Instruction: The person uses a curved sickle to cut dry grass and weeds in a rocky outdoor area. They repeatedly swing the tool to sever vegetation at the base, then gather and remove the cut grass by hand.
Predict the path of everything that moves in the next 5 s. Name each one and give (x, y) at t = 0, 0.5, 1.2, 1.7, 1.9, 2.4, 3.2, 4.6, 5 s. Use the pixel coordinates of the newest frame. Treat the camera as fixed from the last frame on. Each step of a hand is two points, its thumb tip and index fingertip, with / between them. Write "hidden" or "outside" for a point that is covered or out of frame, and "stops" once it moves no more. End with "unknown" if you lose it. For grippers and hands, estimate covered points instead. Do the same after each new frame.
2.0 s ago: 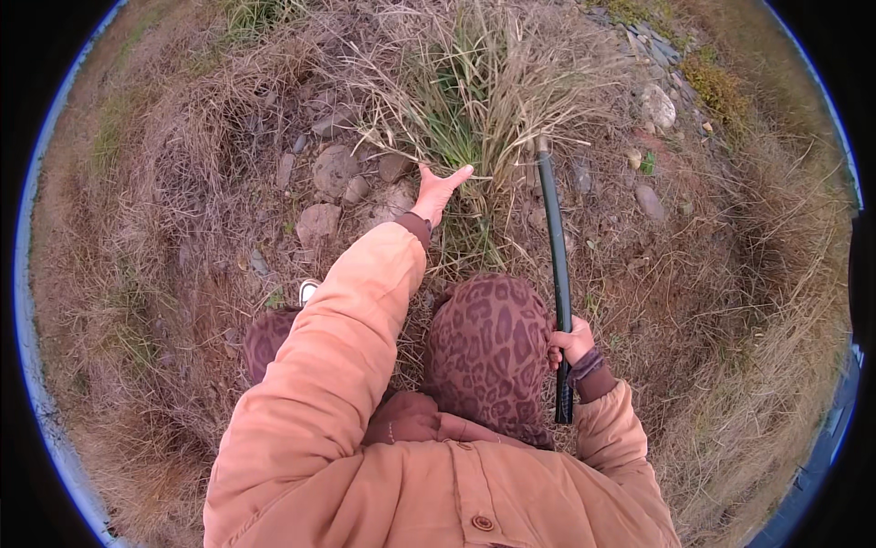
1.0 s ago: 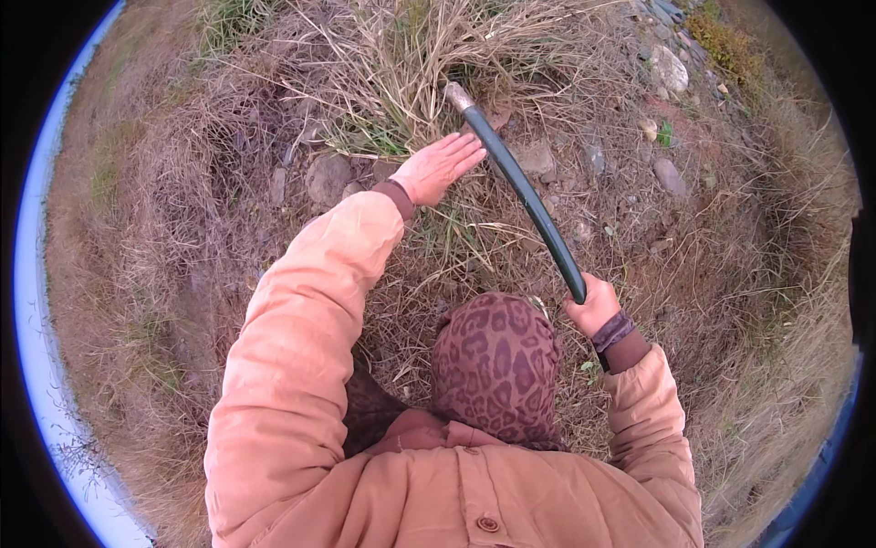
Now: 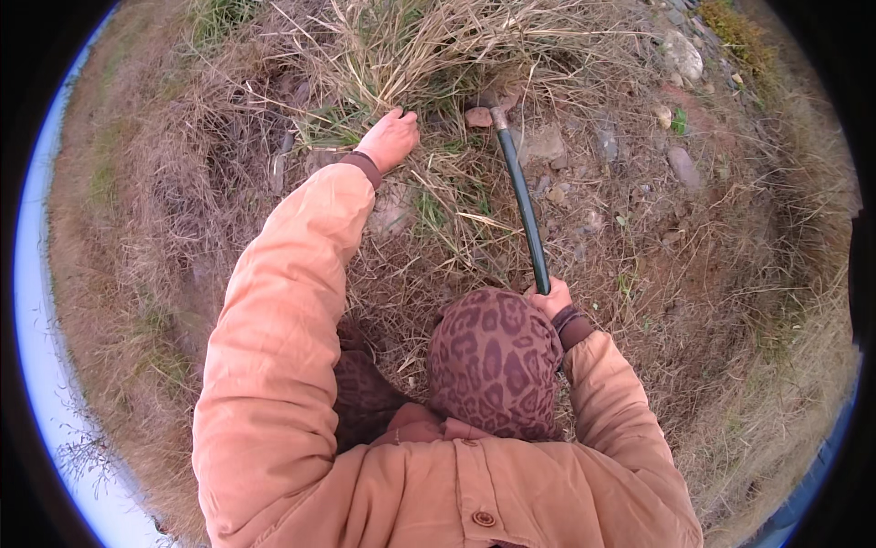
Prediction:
sickle with long dark green handle: (527, 212) (543, 246) (531, 211) (557, 241) (529, 207) (521, 234) (513, 231) (553, 282) (550, 260)
bunch of long green and dry grass: (387, 75) (397, 79) (368, 77) (358, 86) (355, 85) (368, 93) (382, 100) (384, 64) (376, 45)
left hand: (404, 141)/(406, 136) (431, 133)/(459, 119) (391, 134)/(385, 133) (381, 141)/(374, 136) (378, 142)/(372, 139) (397, 151)/(395, 149) (381, 175)/(377, 151) (382, 88)/(378, 95) (362, 63)/(363, 67)
right hand: (530, 296)/(536, 293) (557, 351)/(559, 343) (542, 304)/(546, 300) (572, 351)/(574, 346) (550, 303)/(551, 299) (566, 337)/(566, 328) (552, 321)/(551, 312) (581, 383)/(585, 375) (567, 338)/(570, 332)

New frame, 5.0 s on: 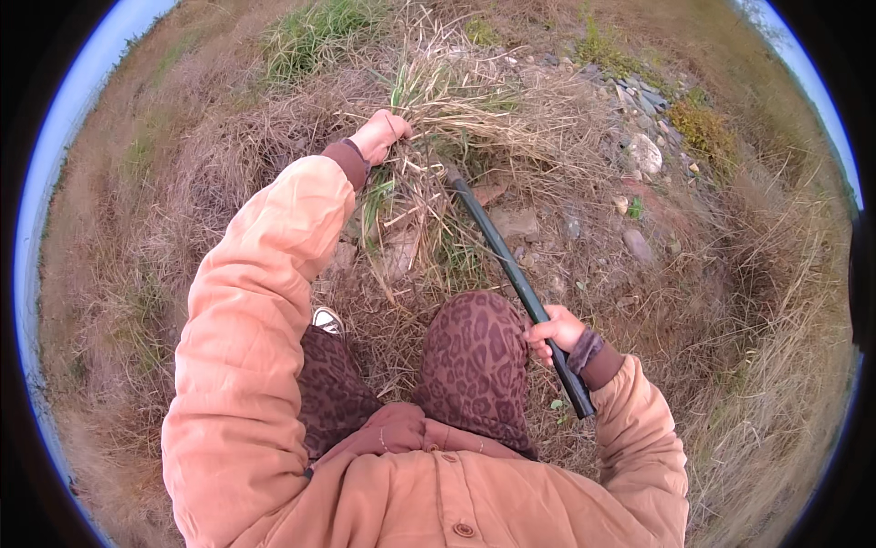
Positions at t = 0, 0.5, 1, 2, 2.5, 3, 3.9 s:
sickle with long dark green handle: (515, 274) (519, 227) (448, 224) (712, 138) (392, 210) (806, 124) (359, 36)
bunch of long green and dry grass: (422, 123) (411, 81) (326, 54) (105, 122) (83, 144) (53, 205) (58, 288)
left hand: (413, 131)/(413, 134) (410, 79)/(410, 81) (311, 36)/(309, 43) (76, 114)/(79, 125) (64, 147)/(72, 150) unknown
right hand: (527, 335)/(530, 332) (527, 277)/(531, 278) (509, 218)/(510, 214) (724, 251)/(726, 249) (465, 145)/(474, 142) (805, 190)/(805, 193) (425, 25)/(431, 27)

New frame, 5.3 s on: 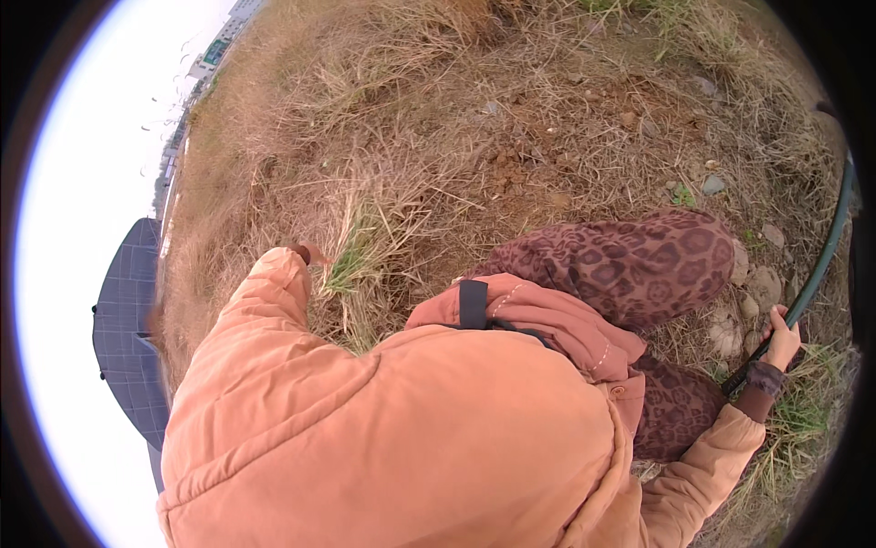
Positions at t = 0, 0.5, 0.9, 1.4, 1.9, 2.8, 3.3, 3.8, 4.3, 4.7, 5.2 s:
sickle with long dark green handle: (832, 240) (820, 290) (801, 315) (779, 294) (801, 367) (799, 346) (780, 311) (751, 296) (777, 325) (758, 309) (756, 312)
bunch of long green and dry grass: (356, 253) hidden hidden hidden hidden hidden hidden (362, 210) stops
left hand: (326, 252)/(317, 236) (622, 156)/(617, 145) (832, 240)/(829, 245) (757, 414)/(753, 420) (749, 442)/(755, 432) (739, 453)/(745, 442) (741, 446)/(743, 442) (728, 451)/(732, 449) (727, 459)/(731, 454) (727, 457)/(731, 455) (725, 450)/(728, 451)
right hand: (778, 305)/(778, 308) (770, 334)/(773, 344) (752, 362)/(753, 370) (749, 367)/(745, 373) (761, 413)/(758, 425) (755, 399)/(762, 410) (745, 387)/(756, 393) (734, 376)/(749, 376) (743, 392)/(754, 398) (738, 386)/(751, 386) (732, 381)/(747, 380)

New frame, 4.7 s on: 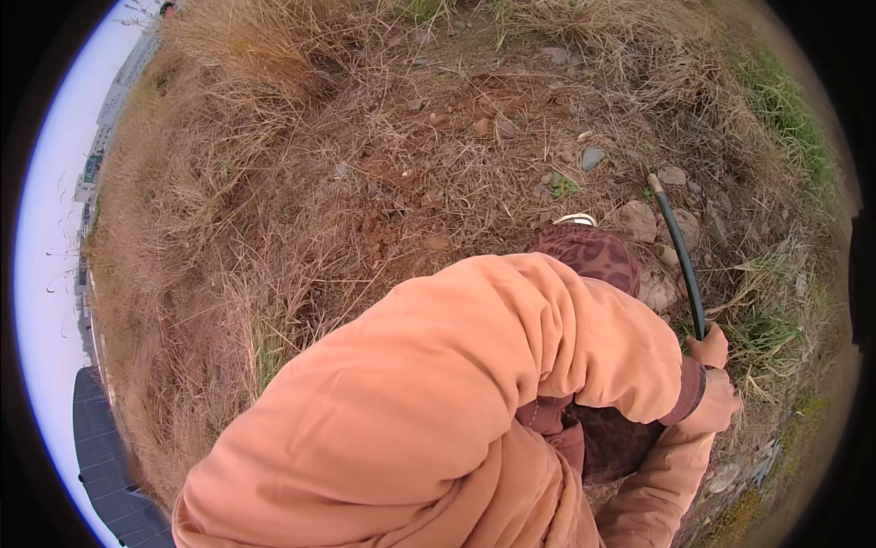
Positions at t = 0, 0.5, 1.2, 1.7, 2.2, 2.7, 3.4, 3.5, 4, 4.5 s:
sickle with long dark green handle: (684, 260) (683, 265) (679, 282) (678, 284) (674, 279) (671, 284) (700, 270) (697, 260) (682, 252) (698, 236)
left hand: (703, 422)/(707, 417) (698, 421)/(702, 419) (694, 410)/(706, 418) (686, 404)/(706, 417) (686, 402)/(703, 411) (680, 402)/(700, 409) (685, 404)/(709, 413) (684, 403)/(705, 410) (693, 409)/(701, 401) (697, 416)/(699, 411)
right hand: (690, 340)/(704, 333) (683, 338)/(698, 329) (683, 334)/(687, 327) (682, 328)/(684, 322) (680, 329)/(684, 324) (682, 328)/(685, 323) (684, 325)/(704, 325) (685, 323)/(707, 321) (680, 319)/(700, 312) (695, 314)/(713, 307)

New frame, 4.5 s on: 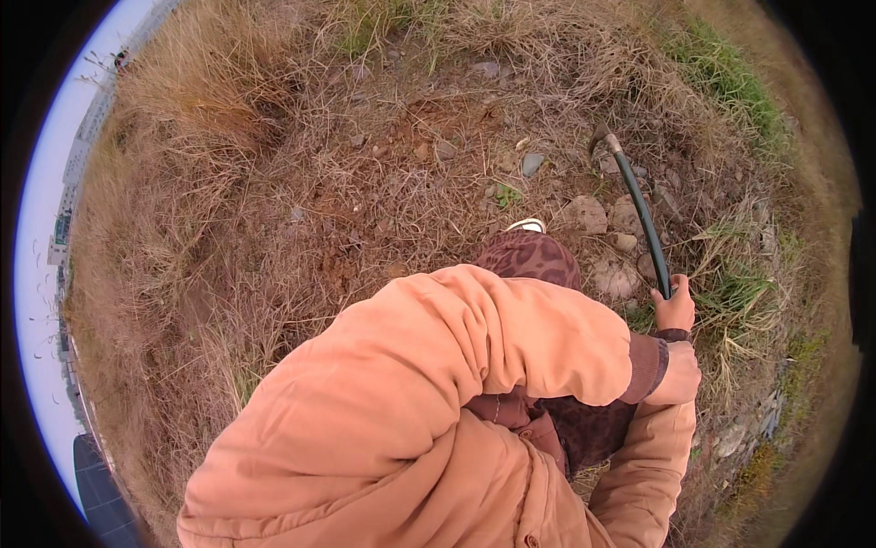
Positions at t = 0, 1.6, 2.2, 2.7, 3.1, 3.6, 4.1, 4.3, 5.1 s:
sickle with long dark green handle: (645, 216) (621, 222) (689, 242) (624, 241) (660, 255) (717, 252) (670, 248) (659, 253) (688, 242)
left hand: (676, 389)/(677, 383) (684, 397)/(686, 390) (683, 404)/(687, 395) (677, 406)/(680, 398) (682, 402)/(684, 396) (682, 408)/(690, 406) (679, 405)/(698, 399) stops
right hand: (656, 292)/(673, 281) (640, 284)/(654, 270) (688, 313)/(705, 298) (645, 299)/(658, 279) (681, 317)/(689, 299) (701, 326)/(714, 322) (678, 321)/(691, 310) (673, 320)/(684, 307) (687, 313)/(702, 305)

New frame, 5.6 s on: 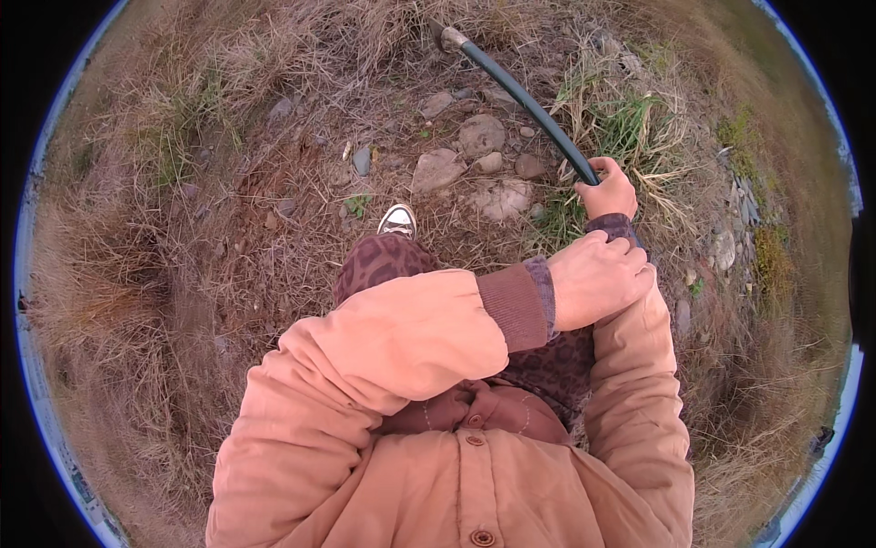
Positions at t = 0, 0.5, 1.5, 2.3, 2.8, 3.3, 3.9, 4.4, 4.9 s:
sickle with long dark green handle: (541, 116) (687, 175) (623, 312) (631, 266) (635, 228) (623, 206) (579, 150) (627, 206) (607, 226)
left hand: (628, 283)/(646, 272) (598, 282)/(616, 281) (593, 296)/(608, 288) (595, 293)/(607, 284) (595, 240)/(586, 232) (624, 218)/(618, 219) (537, 170)/(544, 181) (602, 184)/(622, 169) (582, 167)/(631, 153)
right hand: (582, 184)/(593, 166) (650, 258)/(664, 255) (593, 334)/(592, 341) (615, 255)/(616, 262) (610, 212)/(610, 219) (630, 184)/(635, 197) (553, 144)/(552, 148) (614, 201)/(618, 206) (592, 252)/(605, 250)

